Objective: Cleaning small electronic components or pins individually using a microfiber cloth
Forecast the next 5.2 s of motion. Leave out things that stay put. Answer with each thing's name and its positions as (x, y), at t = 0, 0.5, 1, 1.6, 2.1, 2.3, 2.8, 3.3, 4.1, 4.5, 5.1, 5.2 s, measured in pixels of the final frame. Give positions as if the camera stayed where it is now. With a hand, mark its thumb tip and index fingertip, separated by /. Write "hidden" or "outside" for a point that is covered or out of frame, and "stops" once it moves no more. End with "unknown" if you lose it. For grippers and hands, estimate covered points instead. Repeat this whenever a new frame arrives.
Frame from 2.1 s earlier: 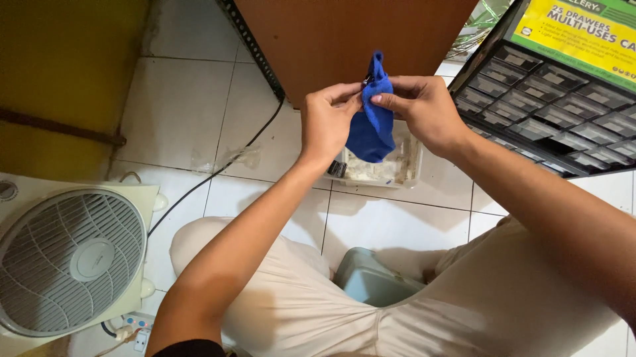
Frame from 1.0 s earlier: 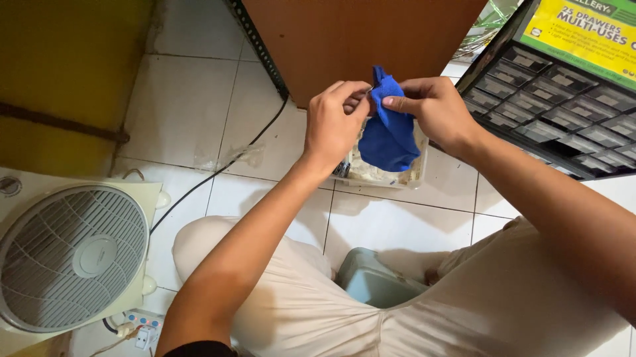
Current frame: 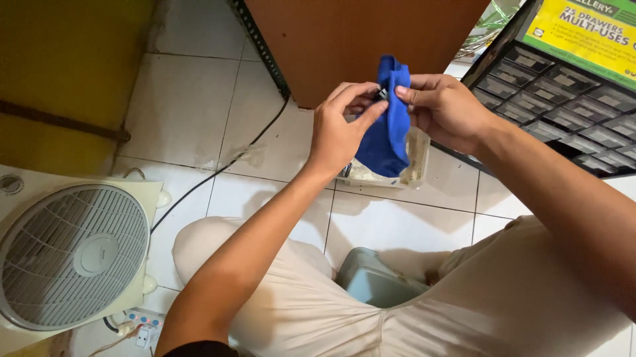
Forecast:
blue microfiber cloth: (388, 127) (392, 111) (400, 108) (399, 116) (404, 97) (414, 95) (404, 113) (410, 109) (394, 111) (391, 103) (399, 94) (400, 95)
black capacitor with wire leads: (382, 94) (380, 106) (383, 117) (389, 118) (374, 95) (374, 93) (381, 100) (375, 102) (374, 105) (377, 98) (381, 86) (382, 84)
left hand: (386, 102)/(378, 88) (378, 93)/(377, 85) (390, 106)/(384, 98) (392, 105)/(388, 94) (388, 95)/(373, 75) (390, 99)/(377, 77) (389, 104)/(383, 89) (382, 101)/(382, 90) (377, 90)/(373, 80) (377, 90)/(377, 87) (377, 88)/(378, 87) (375, 84)/(376, 85)
right hand: (393, 90)/(381, 90) (391, 90)/(386, 85) (391, 98)/(393, 101) (394, 94)/(410, 104) (409, 75)/(407, 73) (419, 75)/(414, 71) (392, 95)/(397, 99) (405, 84)/(395, 85) (382, 99)/(384, 97) (369, 109)/(377, 96) (381, 89)/(385, 80) (382, 89)/(388, 82)

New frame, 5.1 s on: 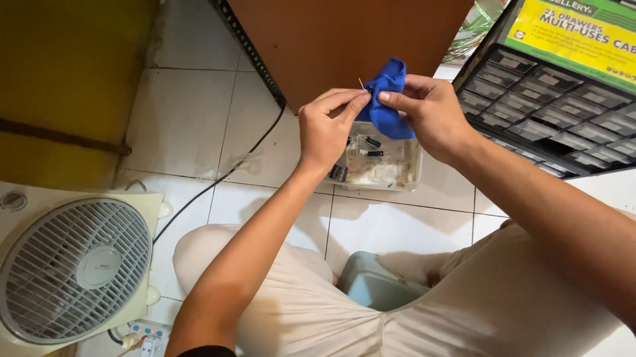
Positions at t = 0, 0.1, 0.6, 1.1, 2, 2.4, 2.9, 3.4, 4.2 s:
blue microfiber cloth: (388, 99) (389, 100) (392, 96) (390, 97) (390, 98) (393, 97) (391, 100) (401, 95) (398, 97)
black capacitor with wire leads: (370, 91) (371, 90) (374, 80) (375, 80) (377, 80) (379, 79) (377, 83) (381, 76) (381, 94)
left hand: (366, 93)/(367, 93) (364, 90)/(365, 91) (366, 82)/(364, 70) (368, 76)/(369, 69) (359, 68)/(372, 57) (374, 77)/(380, 66) (371, 78)/(376, 72) (376, 82)/(376, 74) (375, 93)/(376, 86)
right hand: (370, 95)/(374, 85) (372, 95)/(377, 87) (383, 84)/(386, 81) (385, 81)/(383, 80) (387, 83)/(389, 88) (389, 84)/(388, 85) (388, 84)/(388, 89) (387, 86)/(401, 79) (386, 95)/(390, 87)

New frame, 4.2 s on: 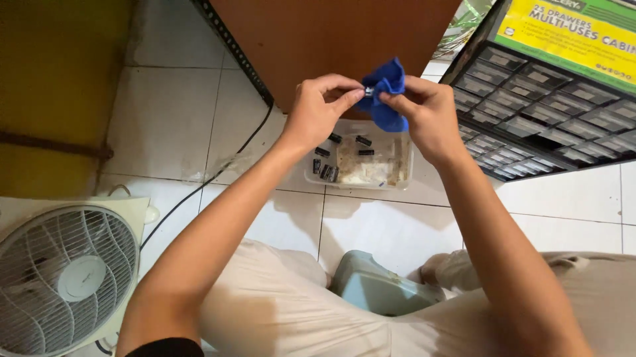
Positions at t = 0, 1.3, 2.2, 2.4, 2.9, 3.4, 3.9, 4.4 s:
blue microfiber cloth: (386, 95) (375, 113) (374, 111) (369, 116) (377, 113) (370, 114) (365, 117) (366, 119)
black capacitor with wire leads: (369, 92) (363, 109) (358, 100) (355, 106) (360, 105) (354, 107) (351, 110) (360, 101)
left hand: (362, 91)/(364, 84) (357, 108)/(358, 105) (345, 99)/(335, 84) (350, 108)/(342, 90) (355, 109)/(348, 94) (345, 106)/(348, 99) (349, 113)/(353, 94) (350, 105)/(354, 91)
right hand: (374, 94)/(378, 85) (362, 113)/(369, 105) (367, 110)/(375, 94) (357, 118)/(366, 99) (363, 113)/(370, 103) (360, 115)/(369, 99) (351, 118)/(360, 102) (365, 106)/(372, 97)

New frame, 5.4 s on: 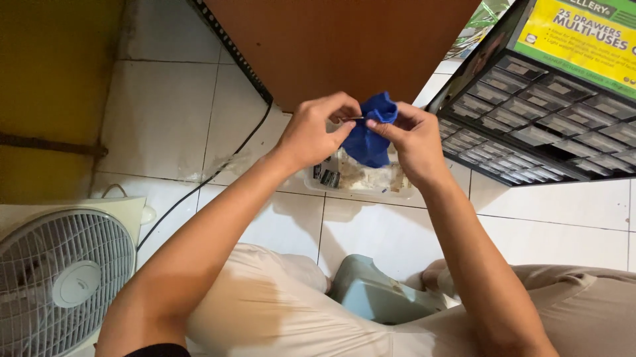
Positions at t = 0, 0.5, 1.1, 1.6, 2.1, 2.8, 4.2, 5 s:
left hand: (355, 122)/(361, 112) (356, 125)/(359, 104) (352, 116)/(356, 106) (355, 123)/(360, 114) (352, 115)/(355, 103) (358, 116)/(359, 106) (363, 113)/(365, 112) (358, 117)/(357, 98)
right hand: (364, 124)/(372, 112) (357, 130)/(366, 116) (369, 120)/(377, 108) (357, 132)/(365, 118) (380, 119)/(384, 109) (390, 109)/(384, 106) (377, 122)/(384, 112) (377, 115)/(384, 103)

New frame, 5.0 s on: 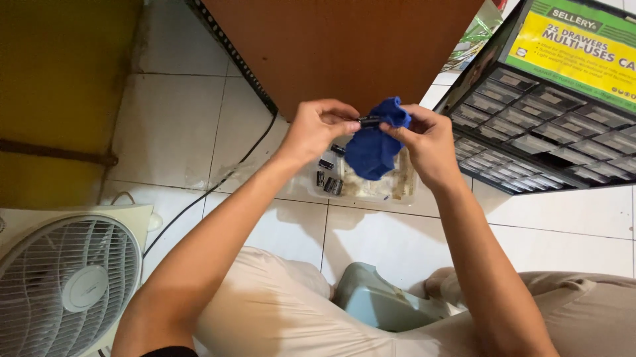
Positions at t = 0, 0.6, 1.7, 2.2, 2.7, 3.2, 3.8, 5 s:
blue microfiber cloth: (377, 141) (374, 143) (373, 142) (377, 144) (384, 149) (443, 126) (427, 129) (428, 134)
black capacitor with wire leads: (370, 122) (367, 126) (372, 120) (368, 135) (368, 138) hidden hidden hidden
left hand: (359, 127)/(358, 110) (358, 129)/(356, 112) (371, 126)/(366, 104) (369, 119)/(368, 112) (379, 145)/(373, 129) (379, 150)/(379, 144) (375, 152)/(371, 162) (373, 153)/(369, 160)
right hand: (377, 126)/(383, 114) (372, 130)/(380, 121) (371, 133)/(372, 125) (377, 124)/(377, 127) (377, 130)/(381, 131) (443, 105)/(451, 104) (419, 112)/(423, 114) (424, 118)/(430, 123)

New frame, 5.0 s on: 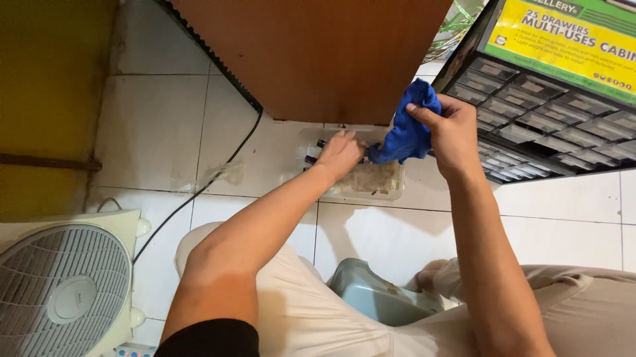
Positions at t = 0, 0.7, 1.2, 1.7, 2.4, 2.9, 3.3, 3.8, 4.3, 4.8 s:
blue microfiber cloth: (409, 126) (353, 145) (370, 137) (356, 138) (366, 132) (373, 127) (380, 125) (373, 130) (376, 130) (370, 133)
black capacitor with wire leads: (321, 144) (328, 138) (334, 133) (357, 116) (355, 119) (361, 114) (367, 108) stops
left hand: (359, 147)/(355, 153) (323, 147)/(322, 156) (346, 140)/(332, 132) (360, 127)/(357, 105) (342, 103)/(346, 100) (348, 106)/(352, 95) (357, 100)/(355, 89) (364, 95)/(368, 84) (367, 95)/(370, 86) (356, 88)/(367, 86)
right hand: (404, 109)/(410, 114) (350, 134)/(349, 140) (363, 119)/(364, 127) (362, 122)/(363, 121) (364, 121)/(366, 119) (360, 121)/(371, 118) (368, 115)/(378, 120) (372, 112)/(379, 120) (373, 112)/(385, 118) (366, 112)/(385, 121)

